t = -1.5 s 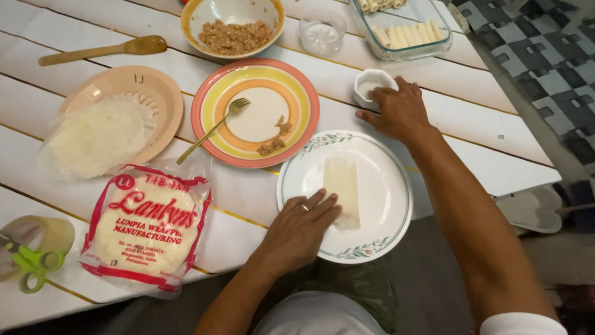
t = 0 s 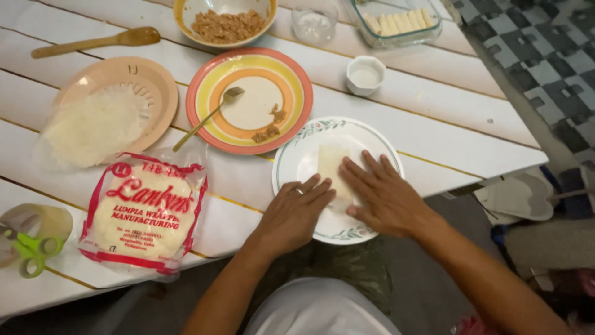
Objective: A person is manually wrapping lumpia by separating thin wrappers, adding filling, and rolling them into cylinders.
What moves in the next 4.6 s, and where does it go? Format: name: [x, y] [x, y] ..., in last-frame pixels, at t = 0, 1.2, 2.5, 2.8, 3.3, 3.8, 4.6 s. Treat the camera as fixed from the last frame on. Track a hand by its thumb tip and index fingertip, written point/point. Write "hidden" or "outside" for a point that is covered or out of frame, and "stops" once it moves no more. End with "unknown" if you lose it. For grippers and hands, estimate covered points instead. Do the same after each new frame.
left hand: [314, 209]/[334, 195] [308, 213]/[328, 175] [308, 210]/[335, 196] stops
right hand: [348, 215]/[340, 171] [321, 215]/[318, 202] [339, 209]/[333, 206] [335, 213]/[330, 211] [341, 171]/[345, 148] [350, 105]/[360, 87] [348, 217]/[351, 193]

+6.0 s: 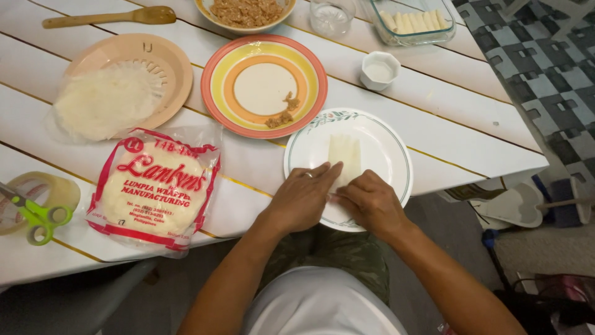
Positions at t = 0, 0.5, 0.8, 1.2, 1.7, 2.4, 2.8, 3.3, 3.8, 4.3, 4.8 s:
left hand: [325, 197]/[340, 165] [326, 196]/[343, 185] [328, 196]/[344, 186] [332, 195]/[341, 188] [338, 190]/[339, 192] [334, 194]/[337, 189] [334, 191]/[335, 187] [335, 183]/[335, 184] [332, 176]/[338, 171] [330, 177]/[336, 171] [331, 183]/[334, 175]
right hand: [335, 197]/[336, 193] [350, 198]/[349, 188] [352, 197]/[350, 190] [360, 202]/[358, 193] [359, 202]/[359, 196] [354, 197]/[350, 190] [352, 201]/[350, 189] [360, 191]/[356, 182] [360, 185]/[357, 172] [361, 183]/[359, 178] [361, 182]/[360, 179]

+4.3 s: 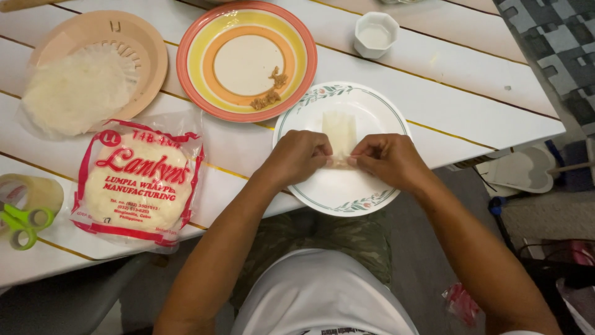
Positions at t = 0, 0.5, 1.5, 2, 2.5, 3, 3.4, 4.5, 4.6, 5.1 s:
left hand: [322, 161]/[328, 154] [324, 167]/[326, 158] [326, 164]/[327, 161] [329, 161]/[328, 157] [323, 151]/[327, 150] [320, 149]/[331, 150] [324, 153]/[332, 146] stops
right hand: [356, 165]/[354, 159] [357, 164]/[356, 160] [351, 169]/[348, 160] [355, 163]/[352, 158] [352, 152]/[350, 150] [353, 157]/[350, 150] [352, 156]/[351, 149] [351, 158]/[351, 140] [353, 158]/[352, 144] [354, 154]/[353, 148]

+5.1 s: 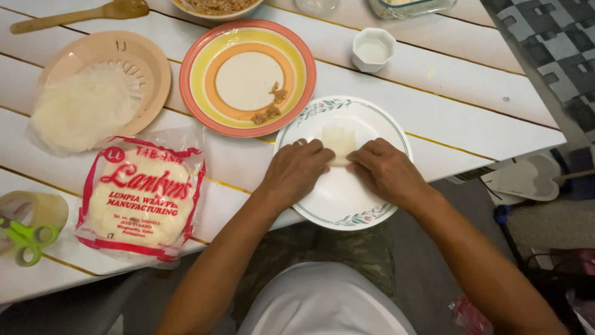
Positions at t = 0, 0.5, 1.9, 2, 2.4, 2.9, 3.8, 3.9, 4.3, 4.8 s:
filled lumpia wrapper: [339, 147] [339, 147] [339, 141] [339, 141] [339, 142] [340, 140] [339, 136] [338, 135] [338, 132] [339, 127]
left hand: [325, 166]/[331, 158] [324, 158]/[327, 155] [326, 152]/[329, 145] [327, 152]/[330, 144] [327, 150]/[328, 145] [326, 149]/[332, 138] [329, 142]/[331, 136] [328, 140]/[332, 135] [328, 137]/[332, 129] [328, 129]/[331, 127]
right hand: [353, 167]/[352, 161] [354, 167]/[352, 151] [352, 155]/[349, 148] [352, 154]/[349, 148] [351, 158]/[352, 135] [355, 150]/[353, 143] [349, 149]/[350, 135] [350, 145]/[347, 134] [353, 136]/[352, 133] [353, 130]/[351, 128]

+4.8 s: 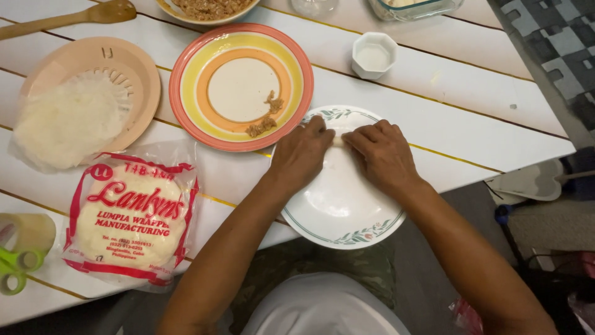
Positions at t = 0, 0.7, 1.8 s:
filled lumpia wrapper: [337, 140] [339, 137] [331, 168]
left hand: [326, 144]/[329, 140] [330, 143]/[333, 135] [338, 170]/[338, 172]
right hand: [353, 144]/[350, 141] [347, 141]/[348, 137] [339, 170]/[334, 167]

